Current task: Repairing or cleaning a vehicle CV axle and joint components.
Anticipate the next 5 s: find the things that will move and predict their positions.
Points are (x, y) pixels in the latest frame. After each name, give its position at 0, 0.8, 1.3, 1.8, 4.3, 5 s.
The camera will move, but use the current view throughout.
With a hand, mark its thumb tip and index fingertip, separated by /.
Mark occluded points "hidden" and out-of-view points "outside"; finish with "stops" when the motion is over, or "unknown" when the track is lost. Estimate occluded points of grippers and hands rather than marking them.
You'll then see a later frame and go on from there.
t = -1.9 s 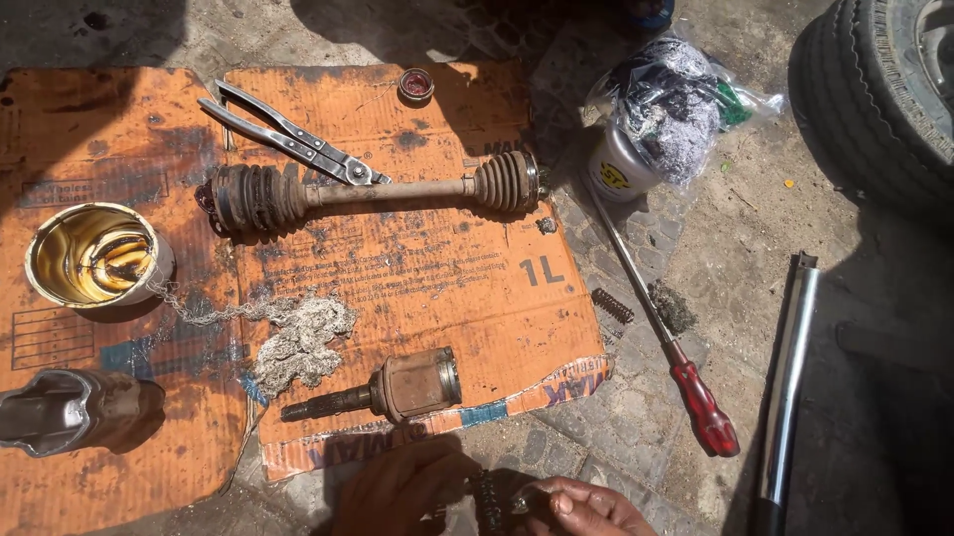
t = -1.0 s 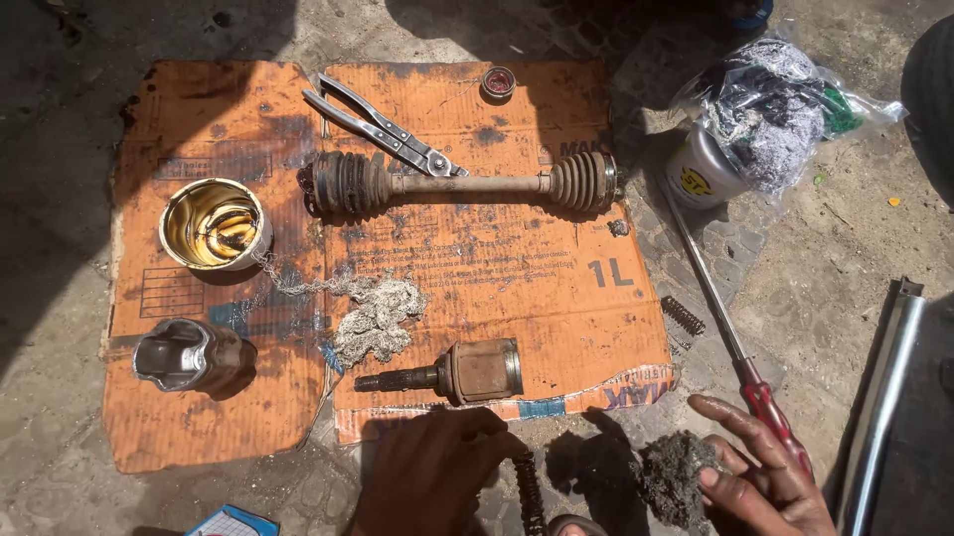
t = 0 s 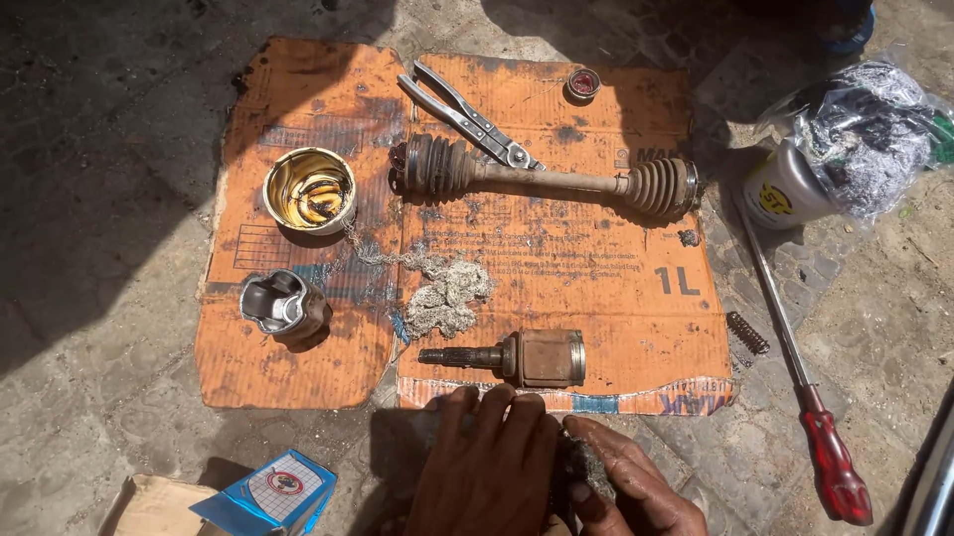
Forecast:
long black coil spring: hidden (595, 484) (575, 461) hidden (464, 493) hidden
dark greasy wad of rag: (583, 469) (641, 453) (620, 457) hidden hidden hidden
left hand: (555, 462)/(541, 421) (611, 526)/(575, 431) (578, 516)/(544, 417) (588, 469)/(578, 414) (447, 478)/(451, 475) (566, 447)/(569, 414)
right hand: (588, 477)/(587, 432) (643, 457)/(646, 424) (633, 471)/(615, 471) (611, 495)/(610, 452) (495, 414)/(487, 390) (567, 469)/(571, 461)

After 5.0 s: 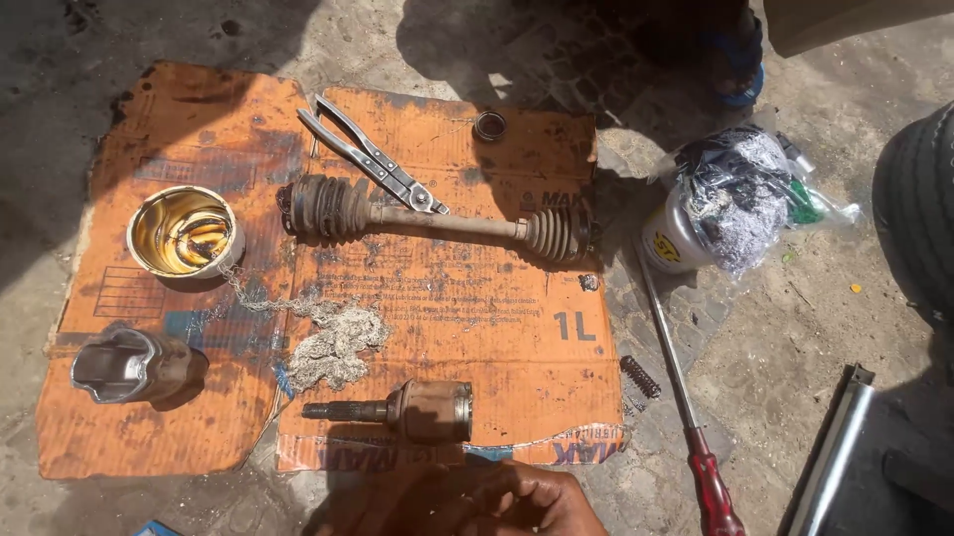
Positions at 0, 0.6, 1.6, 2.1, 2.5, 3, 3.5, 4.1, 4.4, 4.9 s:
long black coil spring: hidden hidden (428, 479) (347, 484) (413, 447) (429, 465) (430, 481) (374, 497) (359, 490) (377, 490)
small blue cardboard box: (155, 530) hidden hidden (256, 511) (292, 478) (313, 497) (319, 500) (326, 500) (318, 499) (325, 505)
left hand: (479, 504)/(485, 466) (284, 431)/(306, 358) unknown
right hand: (483, 525)/(489, 516) (626, 379)/(644, 376) (487, 440)/(481, 437) (448, 479)/(431, 453) (459, 451)/(434, 467) (446, 512)/(473, 499) (454, 520)/(467, 508) (431, 529)/(432, 504) (435, 523)/(424, 488) (435, 530)/(435, 500)

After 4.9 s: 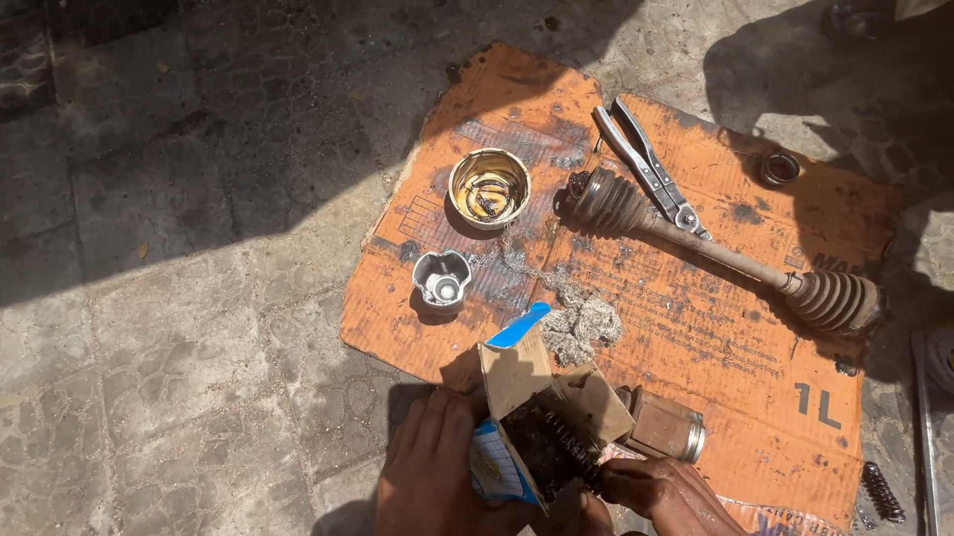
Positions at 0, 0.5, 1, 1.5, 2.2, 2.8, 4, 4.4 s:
long black coil spring: (571, 444) (590, 435) (681, 469) (641, 459) (624, 467) (622, 485) hidden (644, 486)
small blue cardboard box: (537, 432) (536, 425) (541, 431) (559, 435) (558, 438) (561, 465) (573, 454) (576, 464)
left hand: (535, 493)/(485, 401) (534, 489)/(483, 396) (522, 488)/(493, 383) (527, 494)/(512, 377) (513, 488)/(526, 377) (514, 485)/(541, 388) (533, 479)/(545, 392) (539, 492)/(551, 403)
right hand: (621, 505)/(619, 480) (634, 475)/(644, 449) (740, 490)/(736, 470) (645, 493)/(652, 456) (635, 514)/(642, 478) (640, 517)/(651, 493) unknown

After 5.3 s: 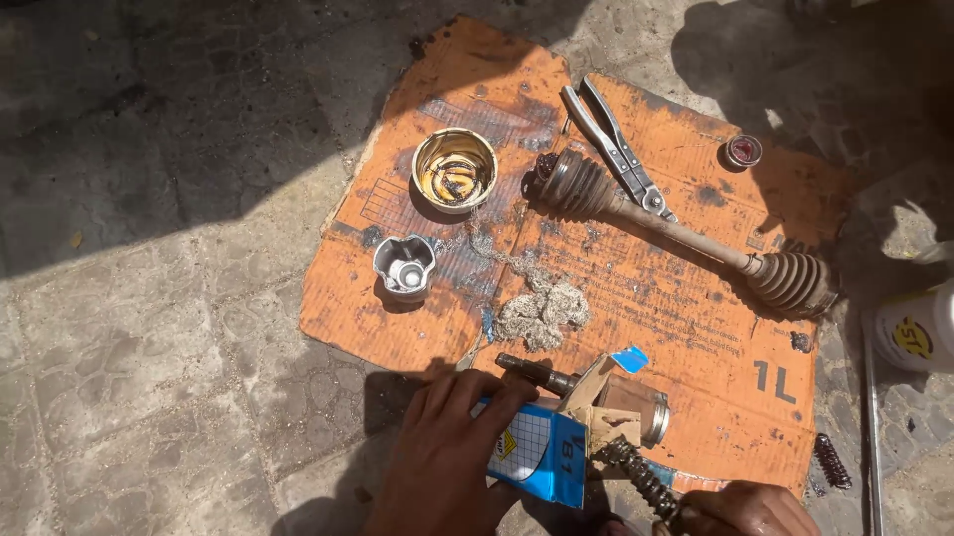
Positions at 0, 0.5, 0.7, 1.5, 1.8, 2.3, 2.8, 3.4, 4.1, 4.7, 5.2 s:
long black coil spring: (648, 482) (640, 451) (651, 457) (648, 479) (637, 469) (705, 492) (688, 473) (663, 445) (671, 470) (678, 478) (663, 474)
small blue cardboard box: (552, 445) (549, 442) (551, 444) (553, 429) (561, 430) (552, 419) (557, 407) (554, 431) (557, 438) (562, 447) (553, 454)
left hand: (515, 476)/(528, 383) (519, 479)/(531, 387) (517, 482)/(531, 386) (518, 476)/(521, 377) (524, 493)/(524, 378) (546, 498)/(522, 387) (551, 498)/(519, 396) (547, 495)/(522, 382) (521, 465)/(524, 375) stops
right hand: (697, 522)/(693, 510) (700, 477)/(696, 460) (695, 494)/(715, 481) (671, 513)/(663, 491) (650, 512)/(662, 497) (700, 531)/(695, 512) unknown

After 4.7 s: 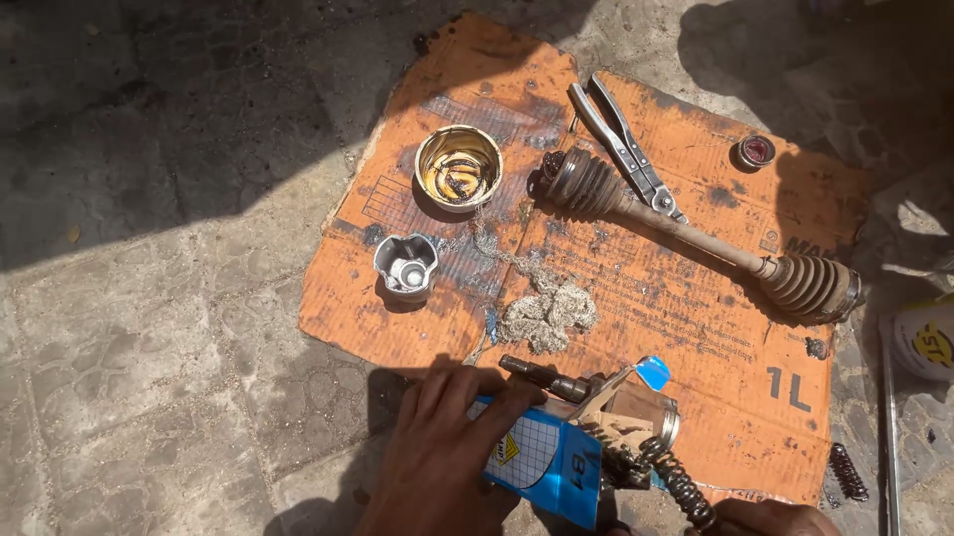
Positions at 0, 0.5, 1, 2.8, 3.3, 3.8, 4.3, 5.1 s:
long black coil spring: (678, 484) (664, 478) (625, 492) (580, 452) (527, 397) (491, 353) (505, 371) (534, 411)
small blue cardboard box: (558, 454) (547, 462) (531, 473) (229, 406) stops
off-white cotton waste rag: (547, 316) (547, 316) (547, 316) (547, 316) (547, 316) (628, 240) (607, 381) (725, 416)
left hand: (519, 466)/(529, 381) (513, 471)/(531, 390) (502, 493)/(523, 417) unknown
right hand: (652, 494)/(670, 479) (719, 529)/(720, 508) (670, 515)/(695, 495) (606, 457)/(595, 469) (595, 364)/(591, 362) (645, 315)/(642, 333) (576, 452)/(567, 409) (700, 408)/(688, 395)

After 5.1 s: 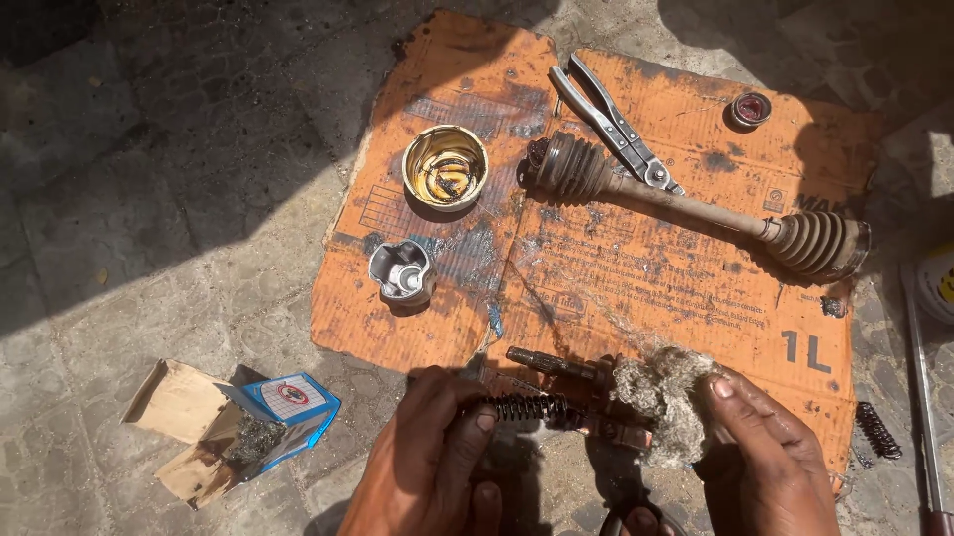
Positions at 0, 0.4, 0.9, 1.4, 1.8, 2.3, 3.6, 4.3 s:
long black coil spring: (525, 408) (531, 435) (530, 388) (545, 366) (541, 377) (497, 342) (573, 338) (537, 336)
off-white cotton waste rag: (663, 402) (548, 421) (660, 487) (599, 487) (552, 488) (515, 453) (553, 454) (552, 421)
left hand: (485, 414)/(488, 392) (526, 448)/(521, 414) (496, 396)/(507, 379) (509, 377)/(527, 378) (509, 400)/(505, 389) (475, 374)/(499, 385) (519, 349)/(538, 358) (494, 348)/(496, 354)
right hand: (711, 391)/(699, 377) (555, 417)/(544, 396) (692, 438)/(669, 425) unknown

